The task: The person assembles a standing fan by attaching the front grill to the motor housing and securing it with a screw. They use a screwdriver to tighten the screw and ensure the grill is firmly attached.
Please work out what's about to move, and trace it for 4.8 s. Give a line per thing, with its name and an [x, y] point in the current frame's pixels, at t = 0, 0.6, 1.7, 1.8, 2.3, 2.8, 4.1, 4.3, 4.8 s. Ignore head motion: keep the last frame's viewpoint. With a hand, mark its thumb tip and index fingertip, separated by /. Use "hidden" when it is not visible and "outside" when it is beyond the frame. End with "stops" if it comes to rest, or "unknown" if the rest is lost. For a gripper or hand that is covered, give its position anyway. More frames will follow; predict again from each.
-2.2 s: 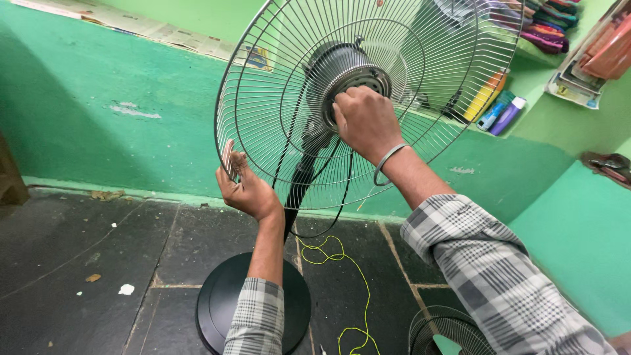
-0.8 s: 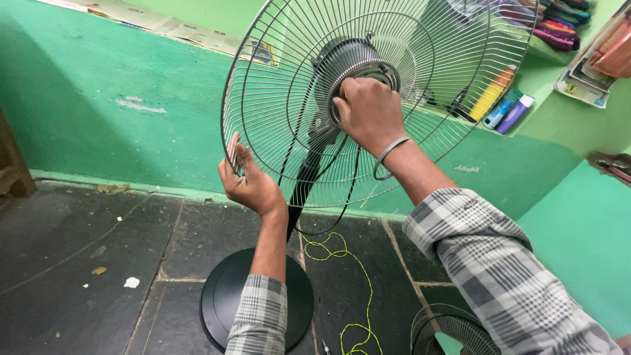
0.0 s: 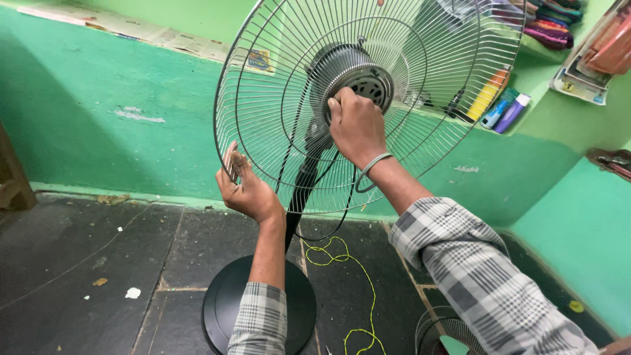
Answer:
left hand: [236, 152]/[236, 147] [238, 153]/[238, 147] [239, 152]/[238, 147] [239, 152]/[238, 147] [238, 154]/[238, 152] [236, 153]/[237, 154] [245, 150]/[255, 148] stops

